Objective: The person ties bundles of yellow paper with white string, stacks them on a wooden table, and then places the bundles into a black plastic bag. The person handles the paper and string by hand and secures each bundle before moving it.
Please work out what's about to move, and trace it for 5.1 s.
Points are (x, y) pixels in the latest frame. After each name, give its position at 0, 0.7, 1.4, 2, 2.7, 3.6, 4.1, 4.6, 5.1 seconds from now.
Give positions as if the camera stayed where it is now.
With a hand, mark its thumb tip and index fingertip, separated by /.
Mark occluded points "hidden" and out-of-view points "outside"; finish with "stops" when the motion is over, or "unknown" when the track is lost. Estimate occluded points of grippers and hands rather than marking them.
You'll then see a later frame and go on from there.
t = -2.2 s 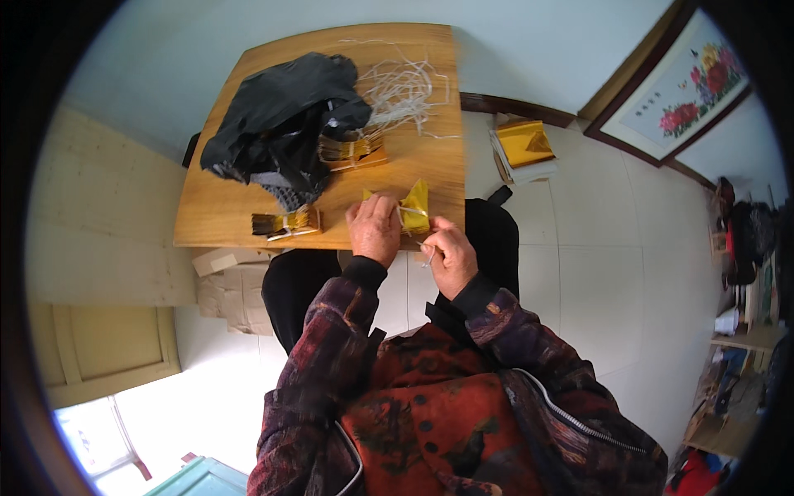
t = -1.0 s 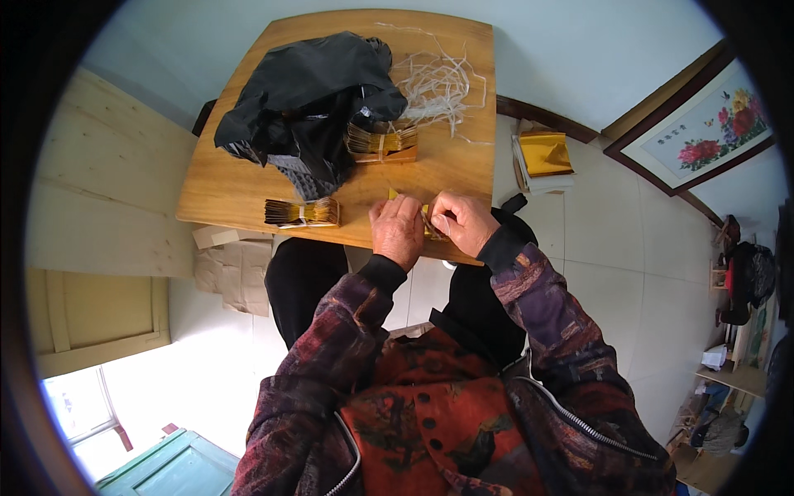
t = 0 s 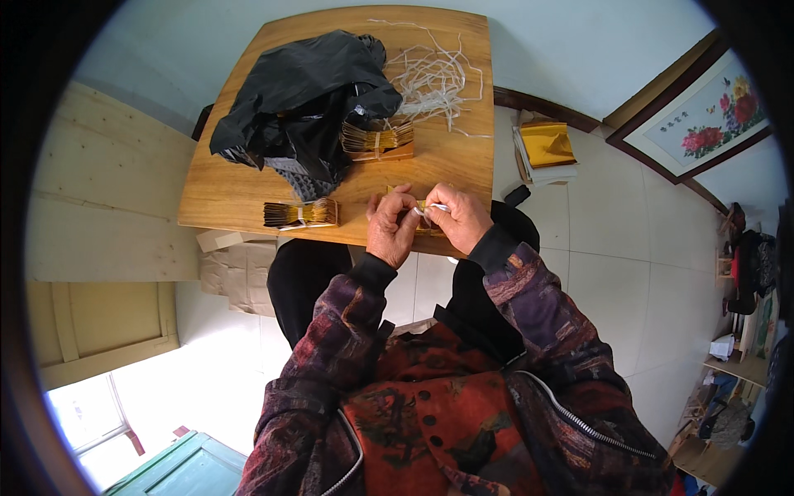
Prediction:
left hand: (420, 214)/(417, 212) (424, 213)/(426, 210) (416, 205)/(414, 203) (421, 215)/(420, 209) (420, 211)/(421, 204) (426, 202)/(426, 198) stops
right hand: (427, 211)/(432, 209) (426, 213)/(429, 210) (427, 210)/(435, 209) (430, 211)/(437, 209) (430, 209)/(431, 203) (437, 210)/(439, 208) stops

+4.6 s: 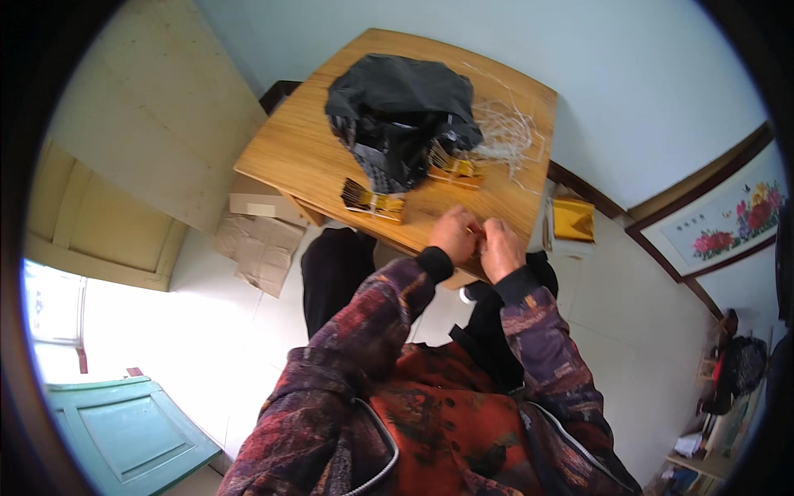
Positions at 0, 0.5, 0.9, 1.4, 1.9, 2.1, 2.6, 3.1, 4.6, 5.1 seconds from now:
right hand: (485, 238)/(488, 232) (485, 241)/(488, 235) (486, 239)/(487, 236) (484, 238)/(487, 237) (484, 239)/(488, 235) (484, 241)/(488, 235) (486, 238)/(491, 233) (482, 240)/(489, 236) (479, 251)/(483, 246) (483, 252)/(487, 250)

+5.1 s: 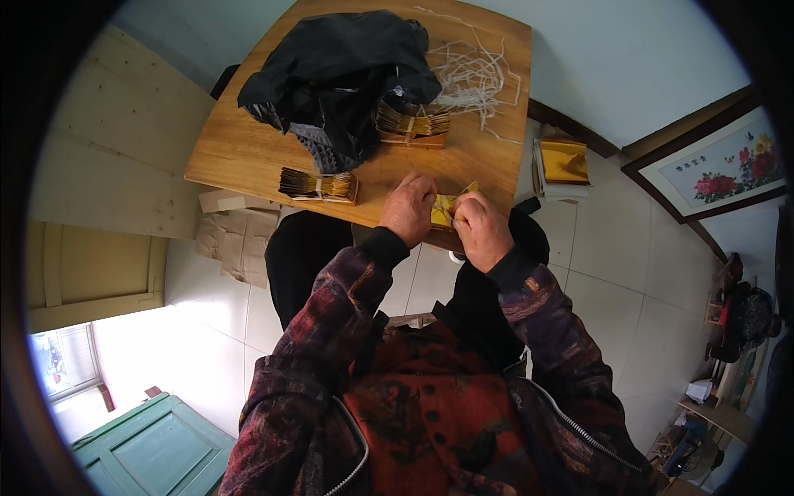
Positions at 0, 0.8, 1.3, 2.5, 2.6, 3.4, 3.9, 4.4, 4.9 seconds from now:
left hand: (428, 198)/(430, 196) (432, 200)/(433, 196) (432, 197)/(433, 195) (436, 193)/(436, 192) (436, 193)/(435, 192) (443, 203)/(439, 203) stops
right hand: (459, 220)/(463, 218) (450, 226)/(461, 223) (447, 210)/(459, 207) (455, 205)/(456, 201) stops

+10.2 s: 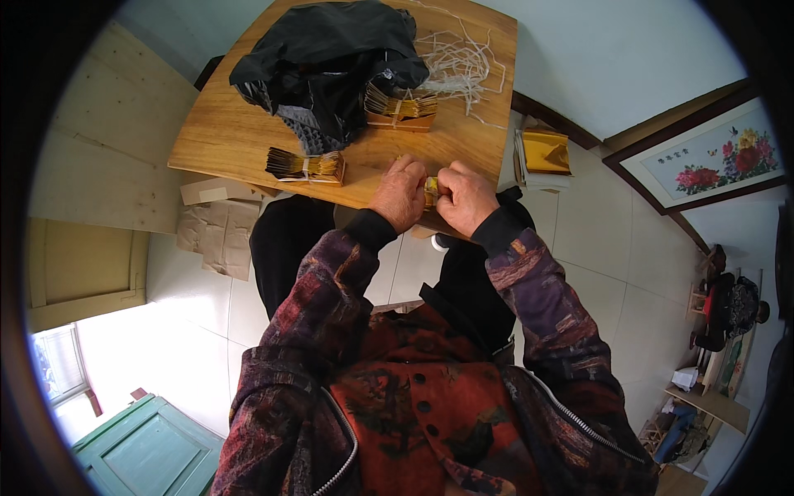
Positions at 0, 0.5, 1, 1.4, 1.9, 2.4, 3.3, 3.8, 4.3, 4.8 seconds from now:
bundle of folded yellow paper: (431, 192) (430, 193) (426, 184) (428, 181) (422, 199) (424, 190) (426, 204) (392, 226) (369, 231) (472, 153)
white tying string: (431, 190) (430, 189) (429, 182) (429, 183) (422, 205) (422, 190) (424, 211) (395, 230) (364, 232) (471, 162)
left hand: (416, 188)/(422, 181) (412, 186)/(418, 180) (416, 182)/(422, 163) (400, 183)/(392, 171) (394, 215)/(389, 172) (387, 206)/(394, 174) (396, 216)/(399, 187) (349, 248)/(363, 218) (371, 281)/(355, 229) (383, 277)/(386, 257)
right hand: (444, 197)/(448, 193) (444, 196)/(447, 193) (444, 193)/(446, 181) (453, 193)/(462, 190) (448, 216)/(453, 190) (450, 208)/(451, 184) (448, 207)/(445, 202) (431, 227)/(415, 223) (402, 242)/(378, 224) (491, 150)/(493, 117)

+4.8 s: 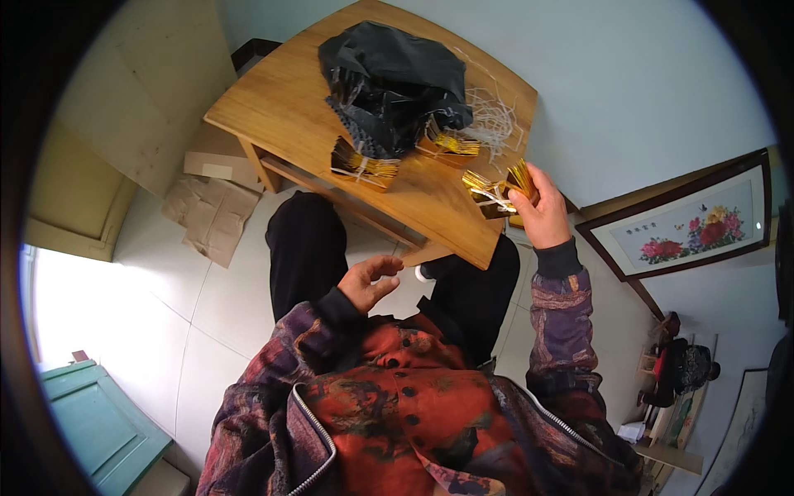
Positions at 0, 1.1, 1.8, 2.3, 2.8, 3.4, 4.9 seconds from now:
bundle of folded yellow paper: (500, 192) (466, 228) (453, 232) (464, 212) (457, 207) (458, 206) (454, 214)
white tying string: (498, 198) (465, 238) (449, 242) (462, 212) hidden hidden (450, 220)
left hand: (397, 282)/(400, 266) (441, 260)/(444, 245) (432, 257)/(429, 228) (441, 222)/(446, 199) (447, 218)/(442, 199) (447, 213)/(440, 197) (440, 218)/(436, 192)
right hand: (516, 193)/(521, 168) (492, 228)/(463, 215) (480, 225)/(457, 213) (473, 221)/(481, 195) (452, 228)/(456, 196) (457, 231)/(459, 193) (474, 228)/(474, 216)

